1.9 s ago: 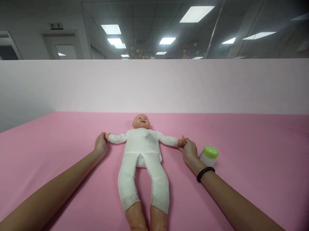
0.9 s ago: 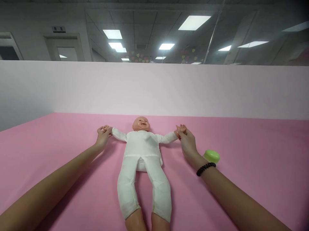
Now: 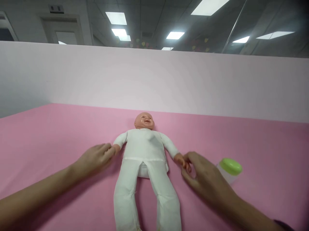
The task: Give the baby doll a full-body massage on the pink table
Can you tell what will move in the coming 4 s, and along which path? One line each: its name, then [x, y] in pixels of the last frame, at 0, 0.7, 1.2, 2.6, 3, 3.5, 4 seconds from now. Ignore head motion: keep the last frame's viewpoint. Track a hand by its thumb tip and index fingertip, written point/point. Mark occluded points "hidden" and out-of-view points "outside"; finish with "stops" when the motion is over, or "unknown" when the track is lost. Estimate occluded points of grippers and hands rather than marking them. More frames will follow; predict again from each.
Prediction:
left hand: [113, 155]/[112, 151] [127, 126]/[124, 124] [117, 147]/[116, 139] [112, 156]/[109, 154] [123, 119]/[122, 121] [119, 119]/[119, 121] [98, 135]/[95, 133]
right hand: [183, 164]/[186, 167] [162, 123]/[167, 122] [185, 151]/[187, 144] [186, 163]/[190, 164] [179, 128]/[182, 122] [176, 125]/[175, 120] [195, 153]/[191, 148]

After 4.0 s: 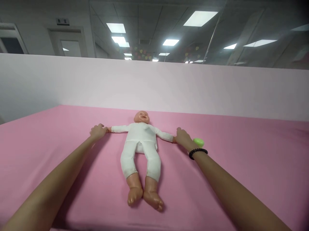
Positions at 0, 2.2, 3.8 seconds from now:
left hand: [106, 128]/[103, 127] [115, 167]/[111, 163] [112, 166]/[109, 162]
right hand: [177, 138]/[176, 135] [174, 131]/[178, 127] [174, 132]/[177, 130]

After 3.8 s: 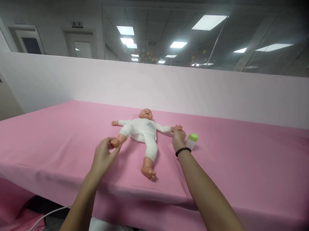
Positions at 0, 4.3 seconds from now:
left hand: [121, 145]/[118, 143] [117, 120]/[115, 120]
right hand: [172, 127]/[176, 126] [141, 175]/[148, 167]

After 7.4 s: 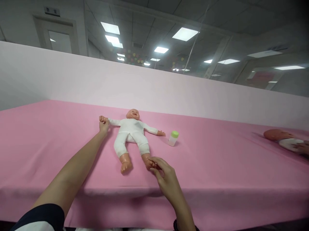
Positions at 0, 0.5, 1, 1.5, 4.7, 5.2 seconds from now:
right hand: [156, 167]/[148, 159] [146, 143]/[140, 135] [146, 144]/[138, 137] [155, 166]/[150, 157] unknown

